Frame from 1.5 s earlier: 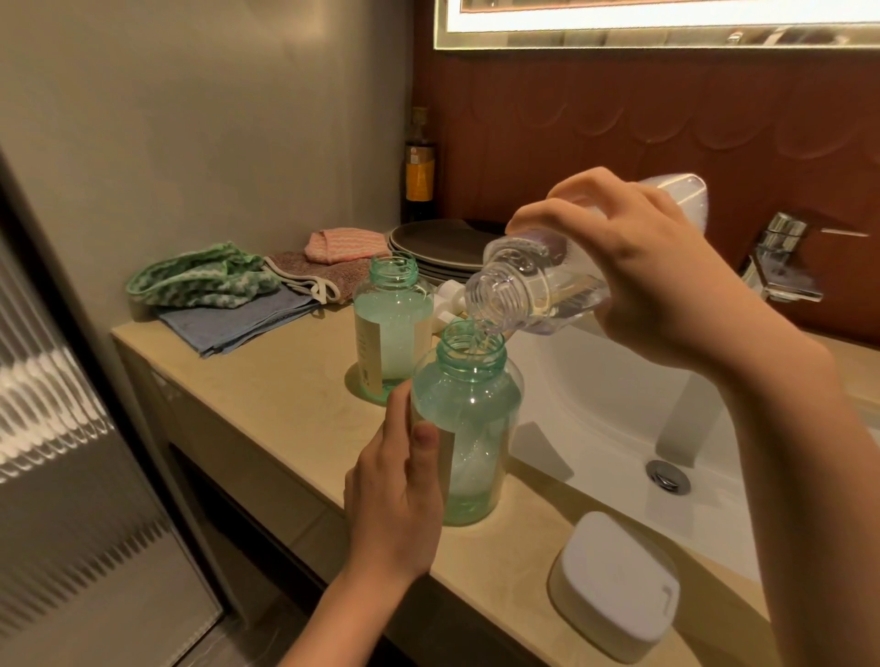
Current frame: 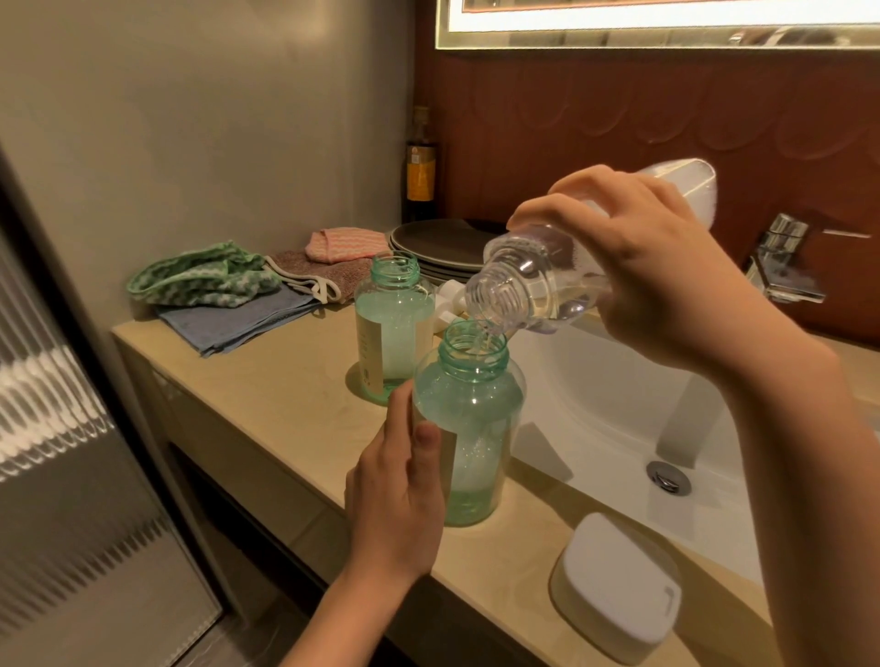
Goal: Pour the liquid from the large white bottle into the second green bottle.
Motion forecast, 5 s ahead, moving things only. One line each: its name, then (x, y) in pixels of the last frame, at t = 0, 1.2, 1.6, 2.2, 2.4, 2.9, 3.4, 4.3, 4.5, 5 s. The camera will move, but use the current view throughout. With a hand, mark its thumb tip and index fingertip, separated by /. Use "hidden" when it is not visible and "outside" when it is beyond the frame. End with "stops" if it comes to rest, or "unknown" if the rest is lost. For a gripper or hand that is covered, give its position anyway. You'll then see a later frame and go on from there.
large frosted white bottle: (588, 254) (585, 241) (591, 235) (600, 177) (607, 143) (600, 103) (588, 95) (622, 294) (591, 316) (487, 405)
left hand: (440, 435)/(444, 384) (438, 435)/(435, 381) (438, 438)/(430, 376) (434, 432)/(439, 368) (426, 435)/(436, 362) (416, 442)/(422, 362) (426, 440)/(421, 369) (531, 491)/(426, 365) (496, 503)/(408, 374) (385, 474)/(304, 382)
right hand: (602, 282)/(515, 219) (609, 262)/(515, 209) (598, 265)/(517, 209) (571, 247)/(496, 203) (567, 239)/(475, 202) (542, 205)/(466, 198) (527, 207)/(461, 206) (647, 319)/(552, 239) (571, 385)/(571, 259) (445, 414)/(520, 289)

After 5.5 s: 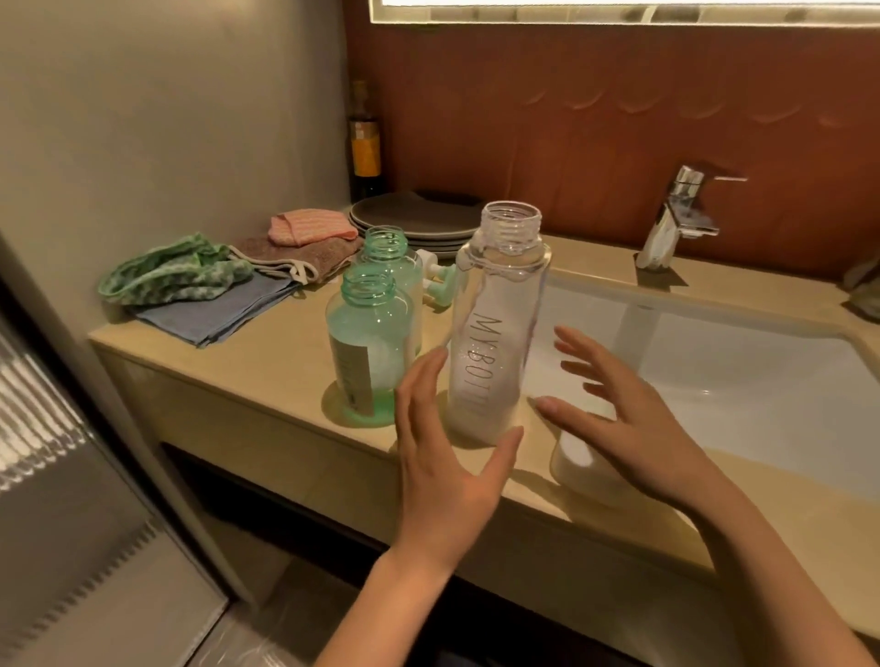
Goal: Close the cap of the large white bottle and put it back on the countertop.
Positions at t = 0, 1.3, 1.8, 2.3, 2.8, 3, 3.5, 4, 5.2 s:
large frosted white bottle: (495, 334) (516, 334) (515, 334) (513, 334) (514, 334) (514, 335) stops
white square bottle cap: (586, 465) (536, 231) (533, 225) (531, 227) (527, 229) (530, 232) (531, 232) (529, 231) (522, 238)
left hand: (524, 424)/(447, 344) (550, 407)/(488, 344) (554, 406)/(493, 349) (551, 402)/(481, 348) (549, 403)/(478, 349) (551, 405)/(484, 346) (549, 401)/(476, 344) (552, 399)/(491, 342) (555, 404)/(497, 357)
right hand: (534, 400)/(552, 316) (536, 236)/(507, 189) (485, 237)/(511, 180) (541, 221)/(564, 159) (561, 189)/(594, 185) (522, 239)/(526, 182) (584, 173)/(583, 153) (475, 235)/(543, 192) (518, 255)/(530, 163)

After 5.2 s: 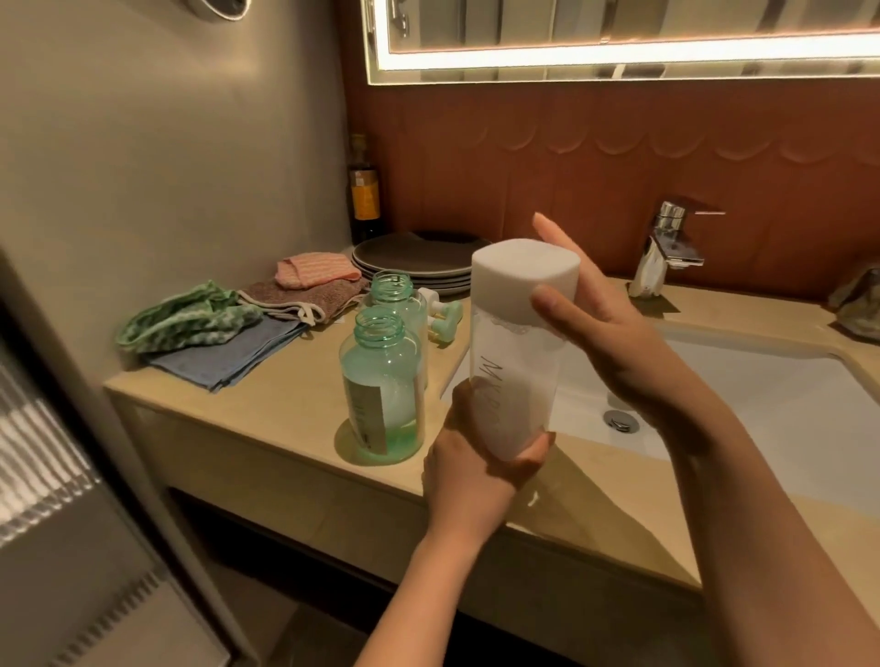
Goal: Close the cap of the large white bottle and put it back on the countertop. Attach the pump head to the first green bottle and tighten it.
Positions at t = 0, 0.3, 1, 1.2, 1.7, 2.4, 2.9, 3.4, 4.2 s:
large frosted white bottle: (513, 371) (490, 428) (246, 370) (280, 339) (294, 313) stops
white square bottle cap: (523, 281) (494, 322) (198, 268) (257, 247) (277, 231) (268, 230) stops
translucent green bottle: (382, 388) (382, 388) (382, 388) (382, 388) (382, 388) (385, 385) (402, 382) stops
green and white pump head: (443, 323) (443, 323) (443, 323) (443, 323) (443, 323) (443, 323) (443, 323) (446, 320) (468, 246)
left hand: (563, 434)/(504, 391) (546, 512)/(478, 441) (313, 396)/(249, 383) (331, 368)/(269, 357) (344, 368)/(257, 343) (430, 425)/(343, 358) (449, 403)/(380, 362) (446, 404)/(377, 373) (441, 396)/(365, 357)
right hand: (521, 299)/(526, 215) (539, 413)/(489, 311) (414, 394)/(396, 340) (424, 383)/(410, 344) (441, 391)/(424, 362) (460, 364)/(447, 353) (441, 361)/(464, 327) (434, 328)/(460, 321) (480, 207)/(477, 193)

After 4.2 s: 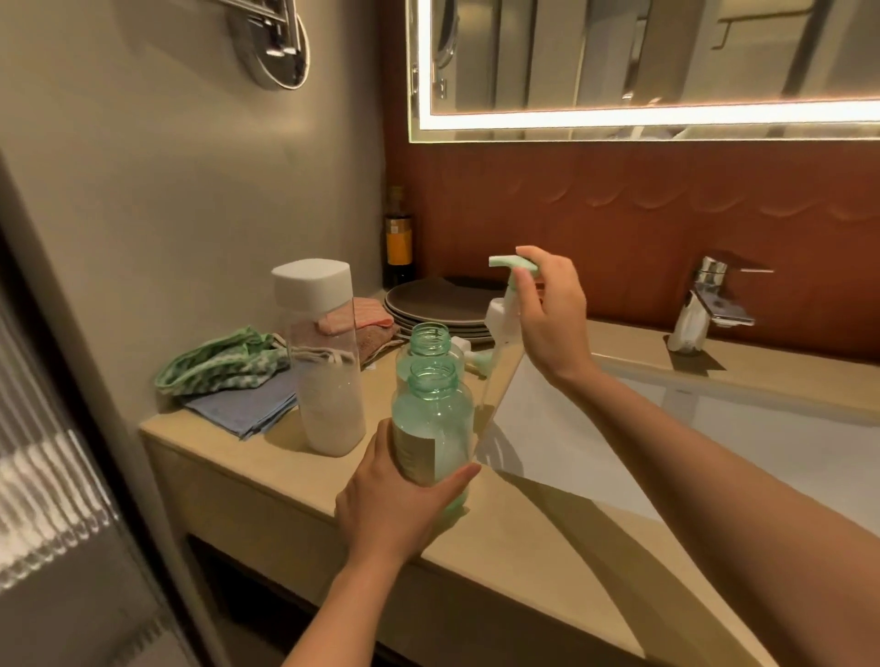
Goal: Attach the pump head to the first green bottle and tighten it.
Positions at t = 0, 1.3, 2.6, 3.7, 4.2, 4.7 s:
green and white pump head: (507, 303) (443, 275) (423, 340) (415, 343) stops
left hand: (479, 461)/(398, 413) (476, 468)/(397, 412) (472, 467)/(410, 454) (471, 470)/(413, 423) stops
right hand: (521, 265)/(517, 251) (465, 234)/(445, 212) (421, 319)/(399, 290) (433, 385)/(401, 352) (427, 392)/(399, 353) (436, 394)/(405, 348)

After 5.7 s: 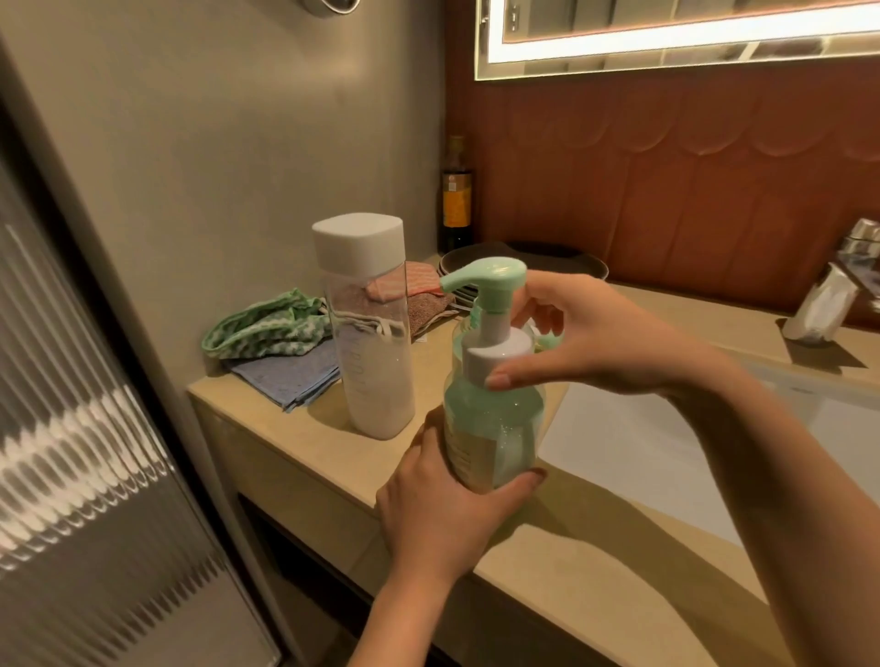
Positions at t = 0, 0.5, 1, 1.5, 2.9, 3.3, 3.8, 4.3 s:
left hand: (546, 475)/(462, 417) (542, 481)/(464, 401) (543, 482)/(465, 396) (542, 483)/(455, 392) (545, 484)/(460, 396) (540, 481)/(444, 383) (549, 481)/(447, 382) (540, 483)/(460, 399)
right hand: (483, 379)/(478, 325) (476, 384)/(464, 314) (469, 373)/(466, 309) (458, 358)/(459, 309) (485, 354)/(446, 319) (461, 382)/(463, 314) (478, 392)/(476, 332) (467, 363)/(467, 317)

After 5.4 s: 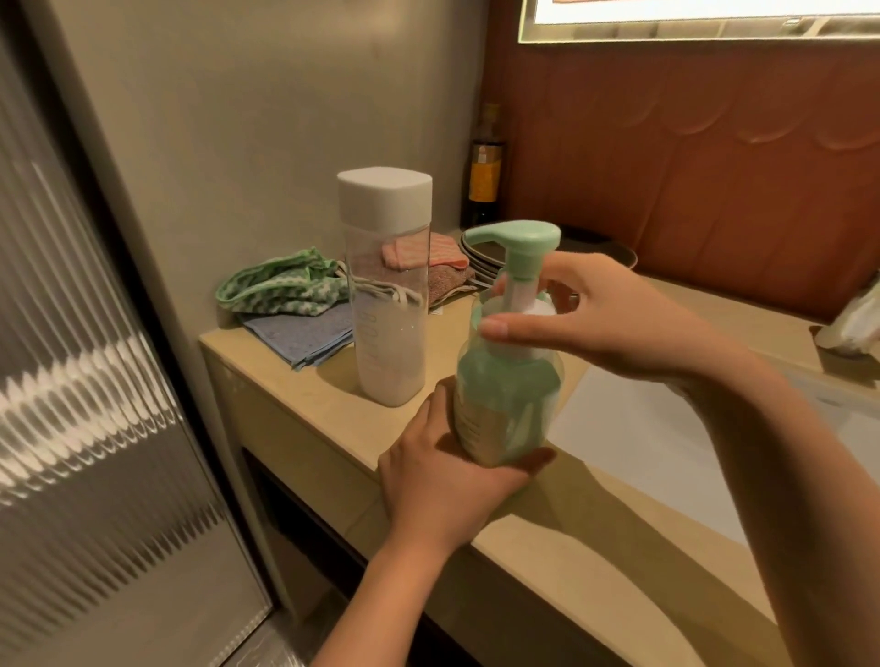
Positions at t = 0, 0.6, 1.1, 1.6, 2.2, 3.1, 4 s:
green and white pump head: (520, 289) (531, 298) stops
right hand: (473, 319)/(474, 303) (527, 360)/(490, 309) (471, 299)/(485, 305) (479, 334)/(495, 300) (516, 319)/(476, 306) (477, 329)/(460, 325) (449, 324)/(495, 312)

